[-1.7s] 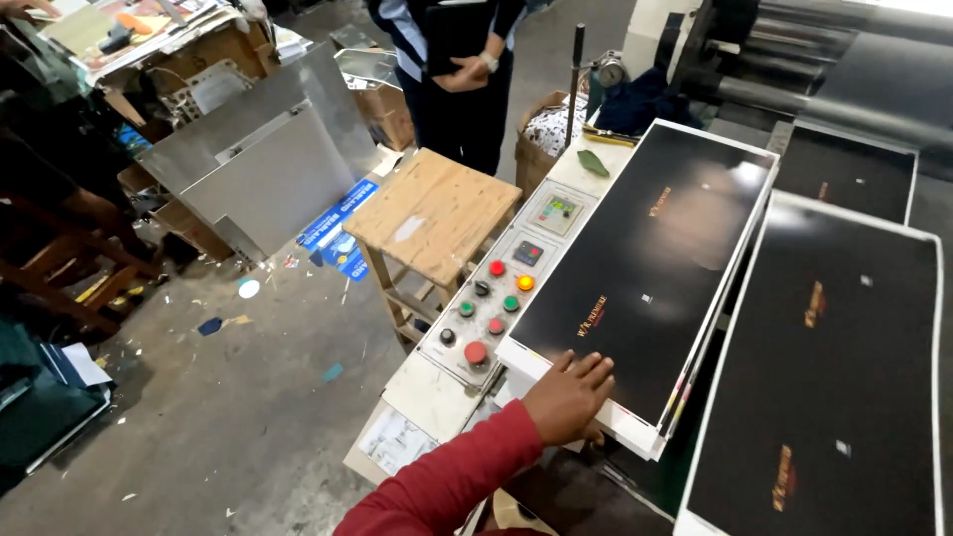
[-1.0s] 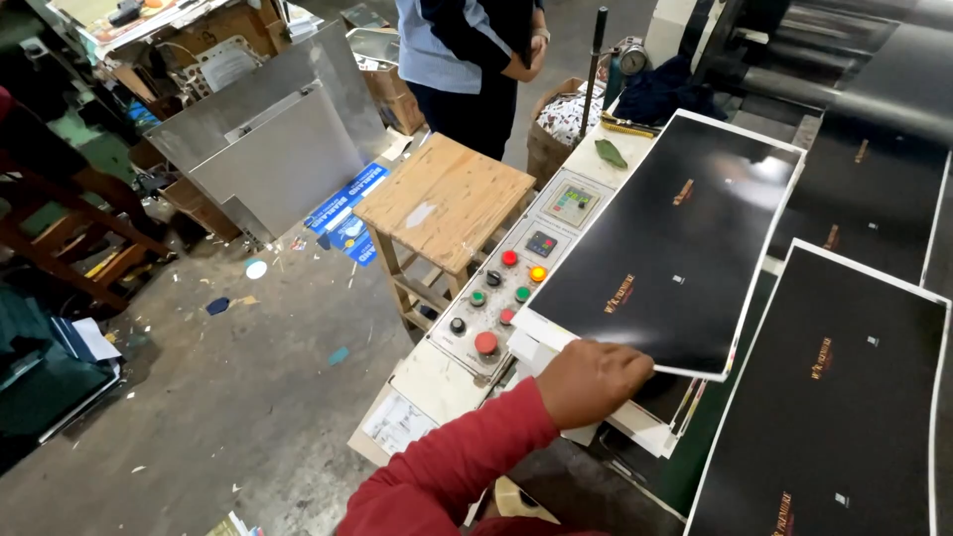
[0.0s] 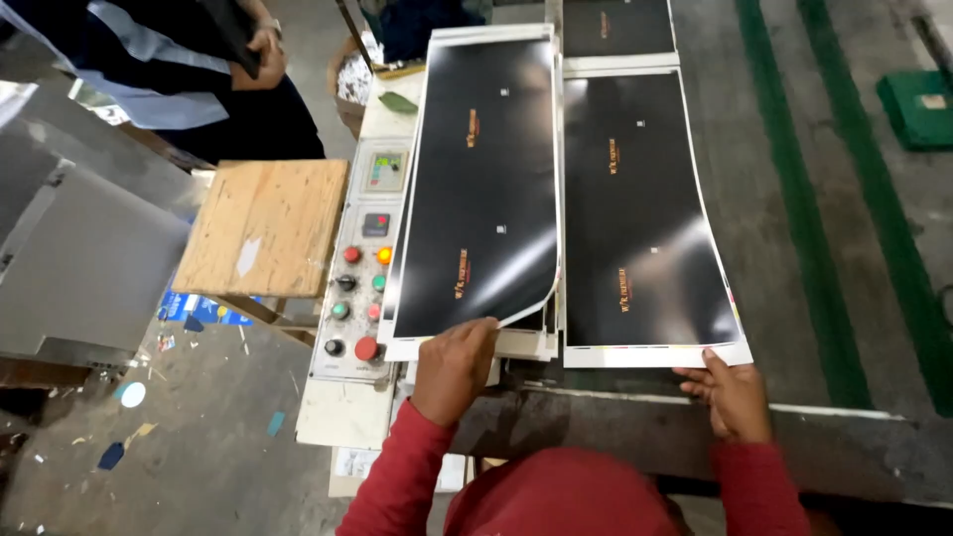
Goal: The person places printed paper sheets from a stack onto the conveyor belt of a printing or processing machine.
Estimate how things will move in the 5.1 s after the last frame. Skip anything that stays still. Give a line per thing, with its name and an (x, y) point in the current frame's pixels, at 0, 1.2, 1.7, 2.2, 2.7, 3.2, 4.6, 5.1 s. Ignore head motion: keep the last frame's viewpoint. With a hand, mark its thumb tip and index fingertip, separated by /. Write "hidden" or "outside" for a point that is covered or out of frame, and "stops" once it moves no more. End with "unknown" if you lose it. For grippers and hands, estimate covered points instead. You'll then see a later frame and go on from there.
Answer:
black printed sheet with white border: (640, 216) (534, 66) (534, 66) (534, 66) (534, 66) (534, 66) hidden hidden
black printed sheet with white border: (479, 182) hidden hidden (666, 274) (651, 259) (636, 200) (601, 41) (601, 41)
black printed sheet with white border: hidden (466, 190) (470, 178) (461, 190) (490, 184) (493, 178) hidden hidden
left hand: (493, 332)/(492, 320) (515, 350)/(496, 295) (483, 303)/(476, 298) (494, 338)/(495, 328) (491, 326)/(489, 315) (489, 320)/(486, 309) (482, 318)/(473, 312) (493, 336)/(480, 322)

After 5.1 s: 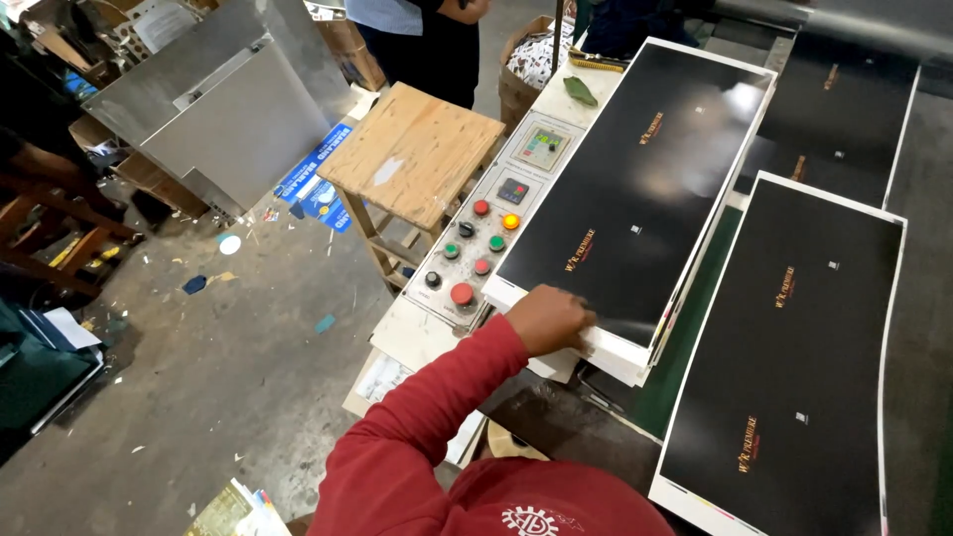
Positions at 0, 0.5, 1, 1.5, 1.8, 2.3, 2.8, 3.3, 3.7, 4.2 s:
black printed sheet with white border: hidden hidden (906, 308) outside stops
black printed sheet with white border: (640, 194) (661, 164) (767, 199) (784, 184) outside (932, 293) (905, 368) (906, 373) (917, 364) (893, 299)
black printed sheet with white border: hidden hidden hidden hidden (593, 205) (593, 205) (672, 181) (690, 191) (687, 194) (694, 189)
left hand: (588, 343)/(582, 325) (592, 284)/(597, 267) (608, 338)/(617, 323) (608, 330)/(617, 315) (668, 399)/(675, 379) (604, 359)/(608, 327) (583, 301)/(589, 293) (604, 306)/(606, 295) (594, 301)/(597, 290) (599, 297)/(601, 287)

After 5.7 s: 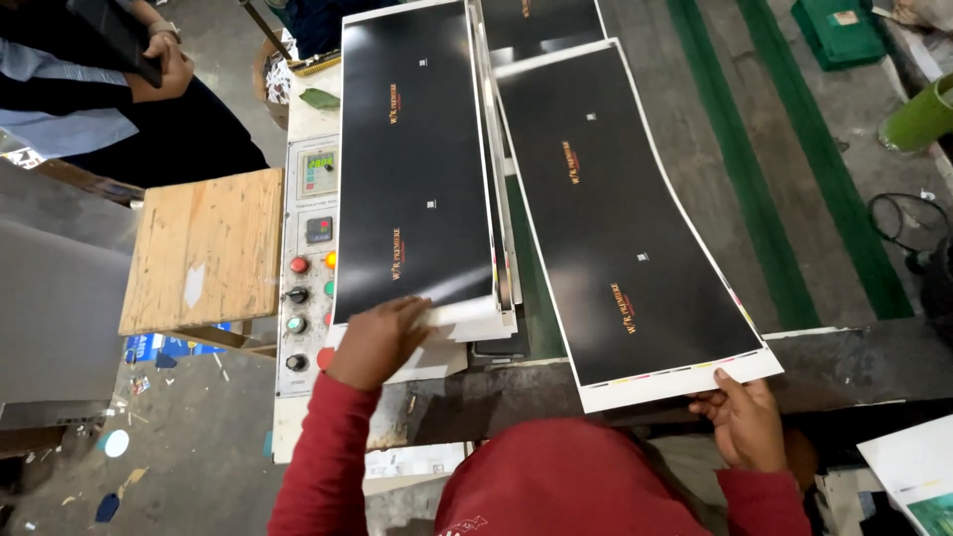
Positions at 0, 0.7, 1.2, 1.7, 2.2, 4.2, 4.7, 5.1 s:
black printed sheet with white border: (618, 223) (615, 223) (597, 218) (496, 12) stops
black printed sheet with white border: (414, 164) (430, 165) (424, 160) (410, 163) (490, 170) hidden (559, 230) (542, 150)
black printed sheet with white border: hidden hidden hidden hidden (374, 191) (370, 173) (368, 204) (344, 220)
left hand: (428, 328)/(424, 300) (444, 313)/(441, 302) (427, 308)/(423, 299) (436, 310)/(433, 296) (539, 336)/(533, 311) (401, 279)/(396, 270) (384, 312)/(381, 306) (408, 331)/(405, 320)
right hand: (721, 371)/(716, 363) (702, 370)/(698, 362) (672, 366)/(667, 360) (663, 328)/(663, 314) (611, 323)/(602, 312) unknown

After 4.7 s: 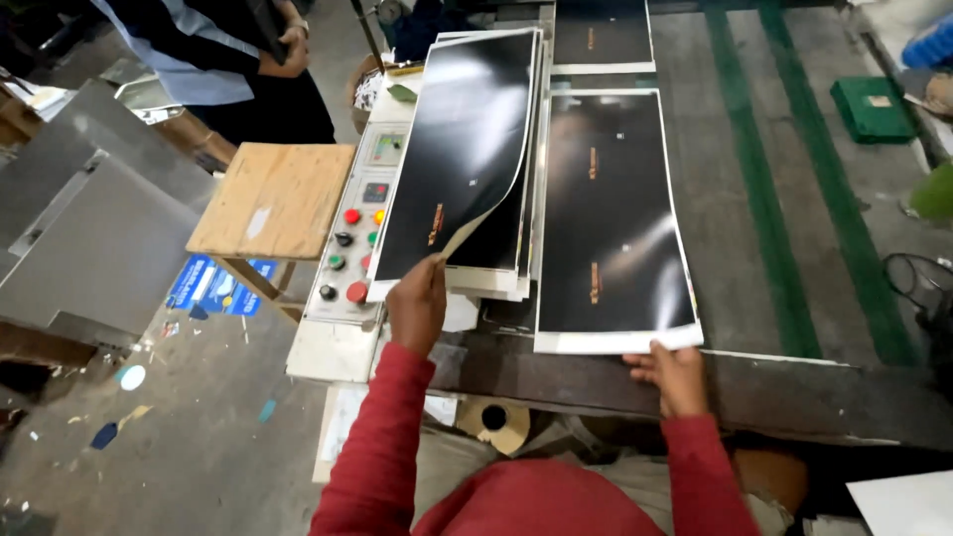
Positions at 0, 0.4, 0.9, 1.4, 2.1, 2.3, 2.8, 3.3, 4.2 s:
black printed sheet with white border: (610, 216) (606, 153) (589, 50) (589, 50) (589, 50) (589, 50) (589, 50) (589, 50) hidden
black printed sheet with white border: (459, 156) (426, 152) (478, 199) (614, 223) (616, 262) (603, 259) (581, 174) (588, 33) (588, 33)
black printed sheet with white border: hidden hidden (408, 174) (408, 174) (456, 161) (449, 139) (457, 153) (475, 162) (494, 158)
left hand: (441, 265)/(439, 261) (459, 284)/(458, 274) (567, 357)/(560, 329) (472, 310)/(458, 261) (451, 293)/(451, 261) (437, 244)/(432, 241) (458, 281)/(457, 271) (474, 294)/(473, 277) (531, 313)/(528, 297)
right hand: (656, 345)/(650, 341) (662, 262)/(656, 262) (602, 336)/(590, 336) (721, 387)/(720, 379) (716, 392)/(712, 386) (696, 379)/(691, 371) (678, 338)/(676, 332) (653, 319)/(671, 295) (579, 320)/(572, 303)

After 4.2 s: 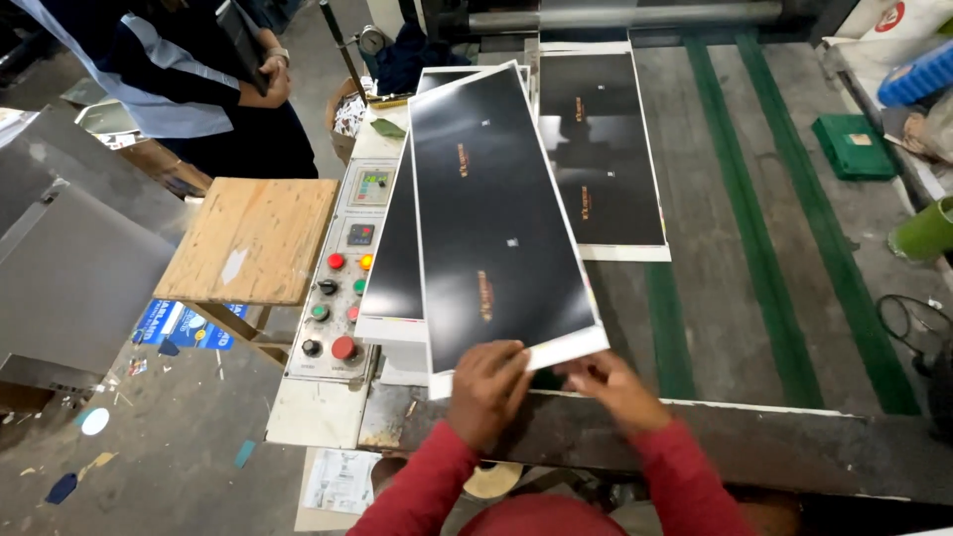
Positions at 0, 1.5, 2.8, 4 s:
black printed sheet with white border: (491, 223) (631, 285) (602, 138) (602, 138)
black printed sheet with white border: (393, 246) (470, 205) (582, 249) (642, 299)
black printed sheet with white border: hidden hidden (439, 207) (473, 200)
left hand: (527, 371)/(524, 354) (463, 331)/(461, 320) (520, 356)/(514, 332) (472, 324)/(470, 317)
right hand: (575, 370)/(567, 351) (694, 442)/(690, 430) (667, 402)/(661, 392) (718, 468)/(714, 454)

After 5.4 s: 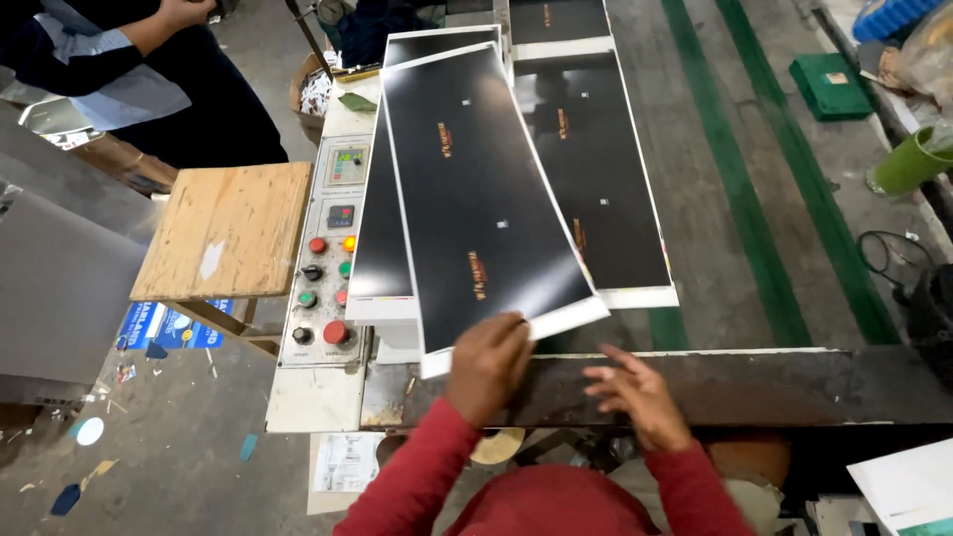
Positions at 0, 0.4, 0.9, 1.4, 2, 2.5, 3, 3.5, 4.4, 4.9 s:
black printed sheet with white border: (479, 201) (541, 224) (619, 265) (635, 268) (637, 256) (606, 242) (579, 77) stops
black printed sheet with white border: (384, 216) (384, 216) (403, 190) (415, 155) (488, 174) (479, 177) (454, 186) (521, 214) (637, 270) (636, 264)
black printed sheet with white border: hidden hidden hidden hidden hidden hidden hidden (394, 194) (442, 161) (466, 177)
left hand: (528, 339)/(524, 326) (498, 323)/(493, 301) (443, 324)/(437, 289) (423, 271)/(421, 257) (453, 307)/(451, 299) (448, 306)/(446, 299) (450, 312)/(446, 301) (557, 368)/(552, 345) (424, 286)/(425, 272) (461, 314)/(457, 302)
right hand: (612, 367)/(611, 346) (647, 362)/(640, 347) (742, 418)/(734, 398) (731, 440)/(729, 421) (706, 432)/(701, 417) (665, 396)/(662, 386) (656, 335)/(659, 323) (590, 359)/(582, 344) (721, 433)/(714, 420) (703, 435)/(698, 422)

